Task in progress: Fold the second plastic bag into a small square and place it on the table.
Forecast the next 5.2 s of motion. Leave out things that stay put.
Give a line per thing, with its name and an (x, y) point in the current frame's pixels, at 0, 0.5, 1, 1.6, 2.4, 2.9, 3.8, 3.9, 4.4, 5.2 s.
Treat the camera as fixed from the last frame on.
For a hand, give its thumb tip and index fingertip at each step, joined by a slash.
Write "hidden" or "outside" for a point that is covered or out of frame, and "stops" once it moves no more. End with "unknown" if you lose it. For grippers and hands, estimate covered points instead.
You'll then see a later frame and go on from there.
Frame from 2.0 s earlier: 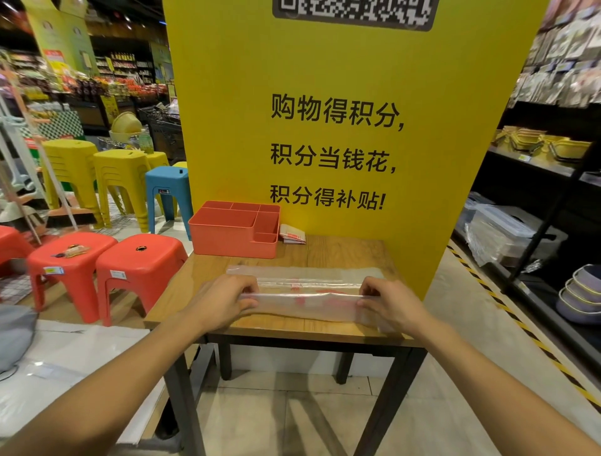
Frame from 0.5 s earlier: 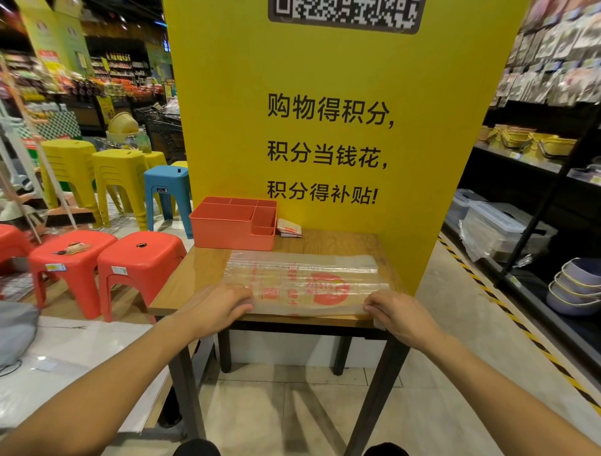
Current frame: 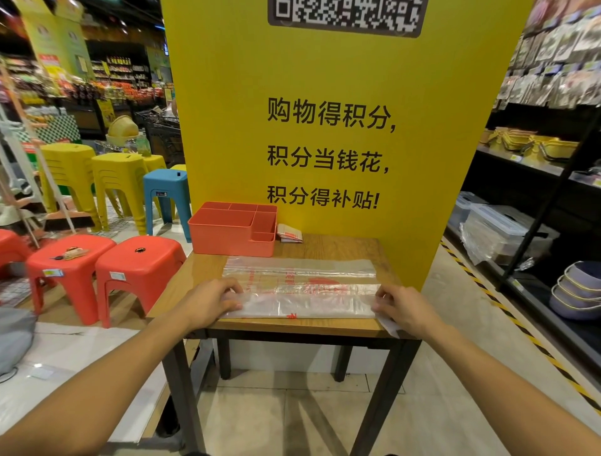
clear plastic bag with red print: (303, 290) (302, 287) (296, 289) (297, 287) (290, 288) (293, 289) (294, 291) (294, 291) (291, 293) (292, 296)
left hand: (242, 305)/(242, 296) (228, 301)/(228, 290) (227, 302)/(234, 283) (238, 302)/(245, 294) (257, 329)/(256, 294) (221, 320)/(221, 301) (215, 301)/(216, 291) (214, 301)/(216, 294) (213, 305)/(230, 290) (237, 320)/(249, 309)
right hand: (371, 306)/(375, 301) (400, 297)/(401, 296) (378, 296)/(375, 288) (303, 325)/(299, 302) (309, 333)/(313, 300) (362, 328)/(366, 304) (362, 295)/(372, 300) (362, 295)/(372, 300) (362, 294)/(368, 290) (323, 324)/(324, 308)

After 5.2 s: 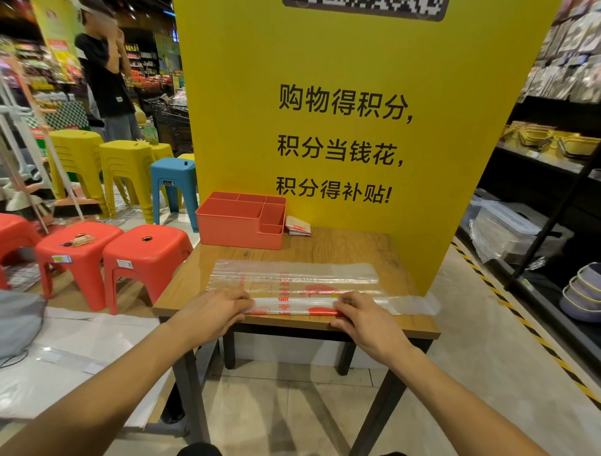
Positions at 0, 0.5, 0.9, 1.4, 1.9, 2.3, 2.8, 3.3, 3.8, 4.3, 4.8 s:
clear plastic bag with red print: (300, 291) (302, 290) (303, 291) (303, 291) (301, 296) (302, 297) (302, 297) (305, 301) (307, 300) (305, 303) (308, 297)
left hand: (244, 313)/(256, 302) (246, 286)/(256, 285) (247, 288)/(256, 283) (261, 304)/(264, 293) (251, 301)/(258, 298) (252, 293)/(255, 291) (254, 295)/(260, 289) (258, 311)/(261, 297) (255, 303)/(257, 300) (254, 308)/(257, 298) (252, 298)/(254, 293)
right hand: (333, 320)/(333, 304) (345, 303)/(345, 302) (342, 291)/(346, 282) (334, 303)/(330, 289) (344, 308)/(341, 299) (344, 291)/(346, 291) (342, 296)/(342, 293) (356, 304)/(366, 294) (383, 289)/(414, 281) (353, 315)/(369, 294) (368, 297)/(374, 301)

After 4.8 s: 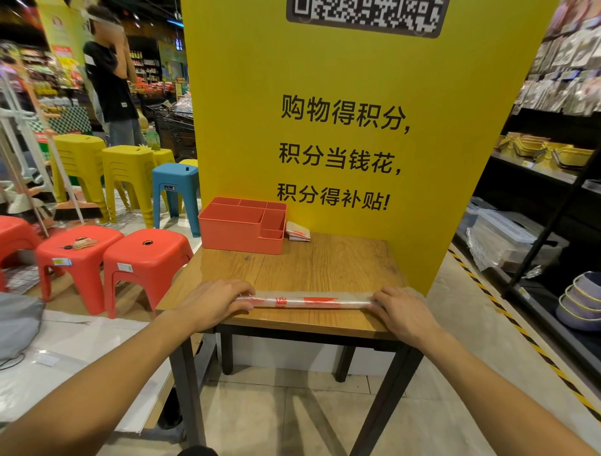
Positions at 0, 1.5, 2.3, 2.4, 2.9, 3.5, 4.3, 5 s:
clear plastic bag with red print: (307, 301) (306, 299) (304, 297) (305, 296) (295, 300) (302, 302) (299, 311) (295, 295)
left hand: (253, 301)/(255, 296) (242, 289)/(240, 293) (240, 290)/(244, 284) (240, 291)/(245, 286) (278, 303)/(282, 284) (261, 319)/(257, 287) (235, 315)/(236, 295) (206, 296)/(218, 288)
right hand: (367, 302)/(372, 305) (378, 301)/(379, 303) (349, 288)/(348, 275) (317, 304)/(317, 284) (303, 316)/(303, 293) (341, 313)/(347, 291) (378, 329)/(385, 304) (414, 322)/(399, 301)

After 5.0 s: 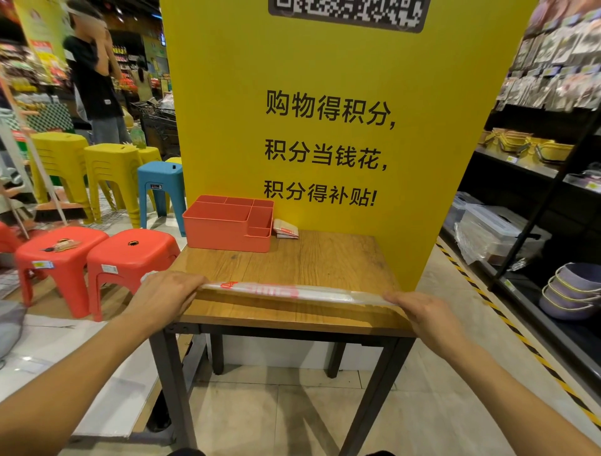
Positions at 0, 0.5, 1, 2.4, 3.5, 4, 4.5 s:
clear plastic bag with red print: (282, 292) (297, 306) (267, 296) (262, 295) (238, 297) (304, 294) (341, 279)
left hand: (191, 296)/(202, 288) (208, 285)/(227, 273) (332, 314)/(326, 315) (310, 319)/(312, 317) (257, 335)/(264, 328) (324, 325)/(329, 318) (339, 306)/(340, 301)
right hand: (400, 316)/(385, 296) (401, 337)/(390, 325) (375, 325)/(366, 316) (350, 330)/(332, 320) (281, 333)/(279, 325) (344, 325)/(337, 314) (355, 308)/(350, 305)

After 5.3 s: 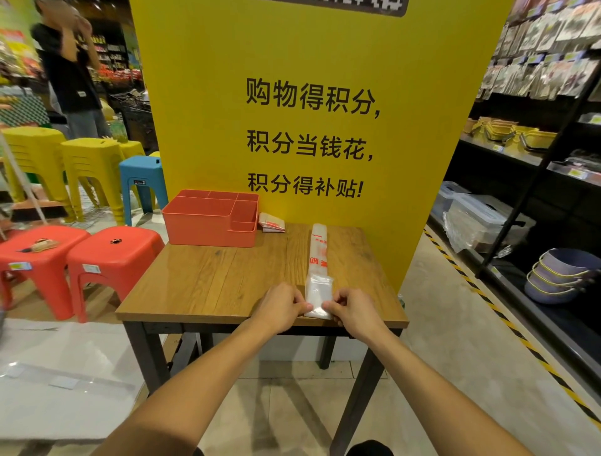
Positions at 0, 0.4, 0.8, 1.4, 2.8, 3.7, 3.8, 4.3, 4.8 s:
clear plastic bag with red print: (318, 275) (318, 274) (317, 273) (317, 272) (300, 279) stops
left hand: (312, 305)/(303, 315) (311, 305)/(307, 290) (310, 299)/(312, 288) (316, 315)/(313, 301) (301, 301)/(297, 293) (293, 293)/(286, 298) (295, 293)/(286, 299) (289, 283)/(281, 281) (288, 285)/(286, 278)
right hand: (322, 304)/(330, 301) (322, 303)/(331, 290) (320, 302)/(329, 277) (322, 303)/(320, 290) (309, 298)/(308, 293) (300, 293)/(307, 285) (300, 288)/(308, 285) (298, 293)/(305, 292) (304, 293)/(311, 279)

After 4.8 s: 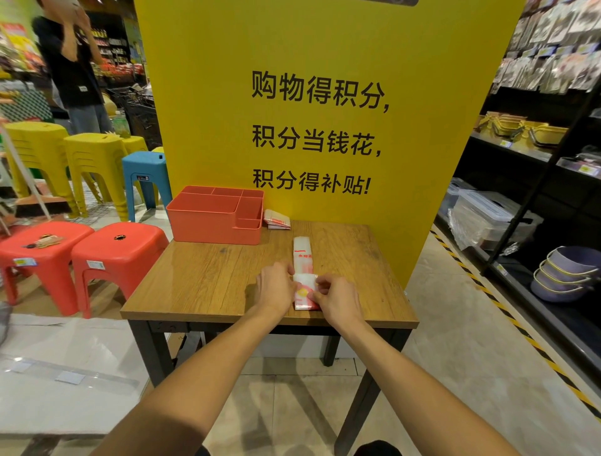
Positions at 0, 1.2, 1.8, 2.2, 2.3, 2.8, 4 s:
clear plastic bag with red print: (304, 278) (314, 286) (310, 282) (307, 281) (307, 281) (302, 285) (300, 281)
left hand: (295, 284)/(293, 277) (289, 304)/(306, 294) (307, 289)/(308, 280) (314, 295)/(298, 277) (313, 294)/(297, 276) (305, 297)/(303, 278) (293, 292)/(288, 285)
right hand: (311, 292)/(319, 278) (319, 310)/(317, 293) (318, 294)/(322, 279) (314, 290)/(322, 274) (315, 289)/(320, 273) (314, 296)/(305, 277) (305, 286)/(312, 267)

